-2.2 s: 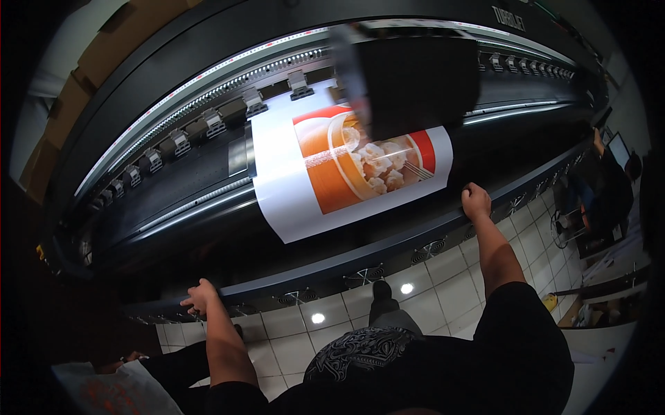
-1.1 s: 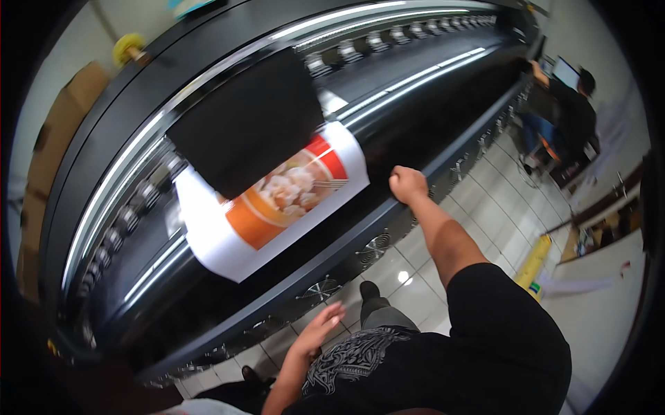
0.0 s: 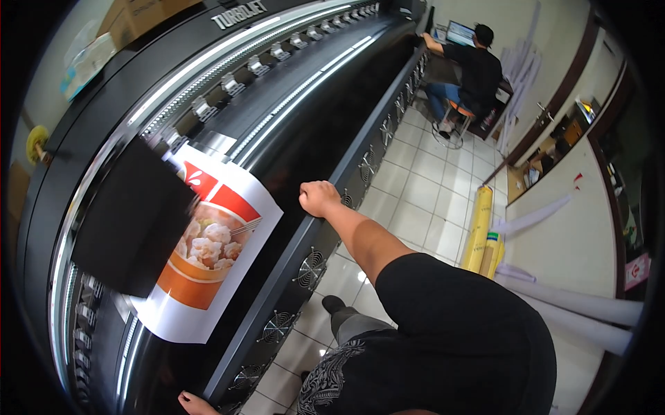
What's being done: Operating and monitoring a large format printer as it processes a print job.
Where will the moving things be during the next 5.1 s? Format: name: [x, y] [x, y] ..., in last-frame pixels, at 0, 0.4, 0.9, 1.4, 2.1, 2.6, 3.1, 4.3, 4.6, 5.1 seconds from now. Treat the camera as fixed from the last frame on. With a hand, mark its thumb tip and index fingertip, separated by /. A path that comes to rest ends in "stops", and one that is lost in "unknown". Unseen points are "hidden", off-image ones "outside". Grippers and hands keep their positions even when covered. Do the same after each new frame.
left hand: [182, 391]/[183, 393] [189, 388]/[168, 394] [192, 390]/[173, 401] [191, 388]/[173, 399] [189, 389]/[172, 399] [194, 360]/[184, 361] [192, 350]/[188, 350] [198, 346]/[188, 340] [199, 346]/[193, 345] [206, 340]/[200, 340]
right hand: [305, 195]/[305, 195] [310, 191]/[309, 190] [308, 191]/[308, 190] [309, 189]/[309, 188] [307, 190]/[308, 189] [291, 204]/[288, 195] [280, 221]/[273, 206] [285, 200]/[281, 202] stops

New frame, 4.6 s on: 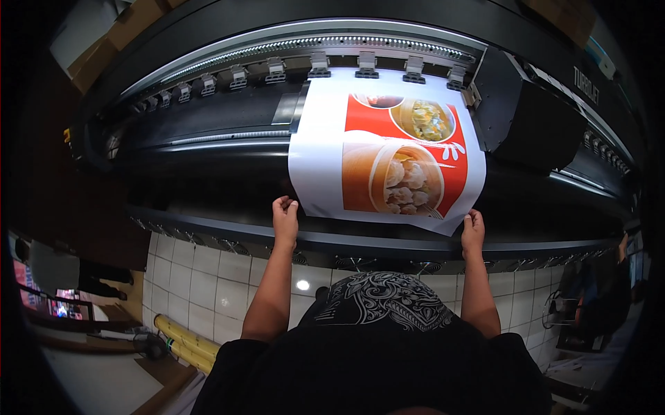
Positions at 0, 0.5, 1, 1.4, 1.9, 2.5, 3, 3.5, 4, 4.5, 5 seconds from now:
printed dumpling poster sheet: [387, 150] [386, 171] [387, 153] [390, 149] [388, 159] [389, 148] [386, 156] [391, 151] [392, 147] [388, 166] [391, 145]

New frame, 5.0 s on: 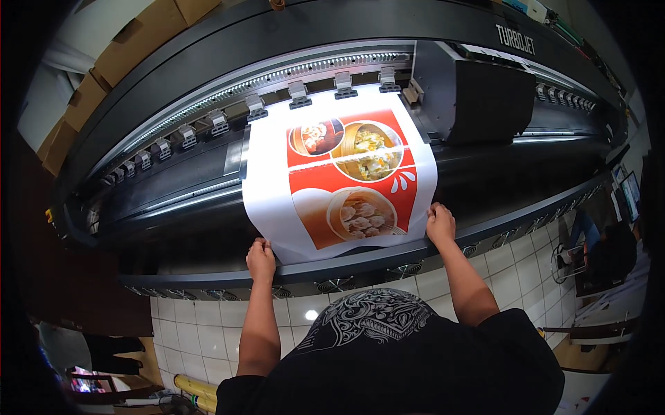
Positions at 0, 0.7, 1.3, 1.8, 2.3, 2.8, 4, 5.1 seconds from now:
printed dumpling poster sheet: [340, 171] [340, 177] [340, 174] [342, 173] [340, 189] [339, 170] [340, 171] [338, 180]

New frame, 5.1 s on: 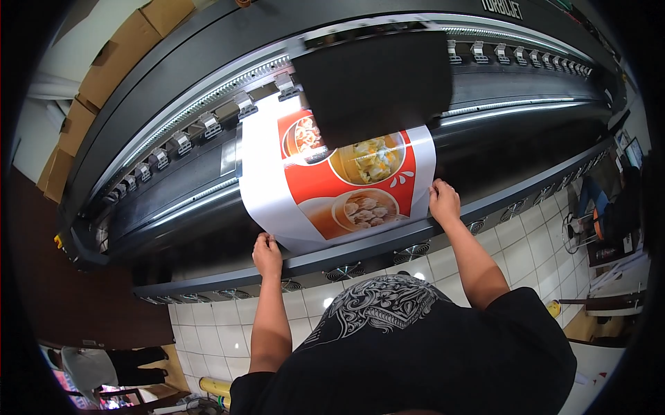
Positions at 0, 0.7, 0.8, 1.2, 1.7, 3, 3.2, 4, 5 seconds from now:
printed dumpling poster sheet: [338, 171] [336, 156] [336, 157] [336, 171] [338, 157] [337, 159] [336, 161] [332, 149] [332, 149]
left hand: [271, 236]/[268, 238] [271, 236]/[267, 236] [271, 236]/[268, 236] [270, 236]/[267, 237] [272, 235]/[269, 237] [274, 237]/[271, 239] [275, 241]/[272, 242] [266, 240]/[236, 229] [268, 237]/[236, 228]

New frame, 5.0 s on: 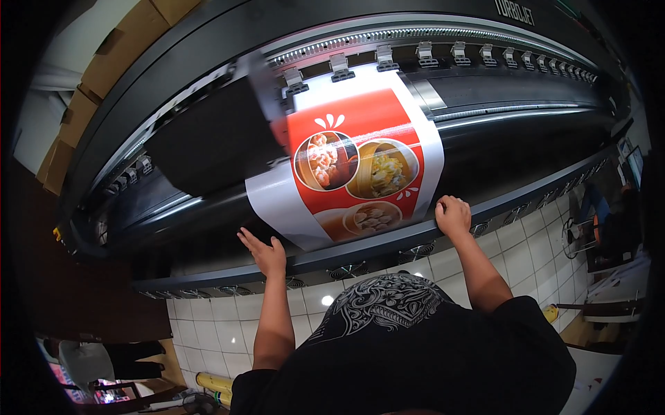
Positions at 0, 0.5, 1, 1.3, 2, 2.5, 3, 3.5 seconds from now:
right hand: [440, 205]/[441, 206] [439, 204]/[441, 204] [439, 203]/[441, 203] [440, 203]/[441, 203] [439, 202]/[441, 202] [440, 200]/[442, 200] [378, 241]/[376, 237] [247, 270]/[238, 263]

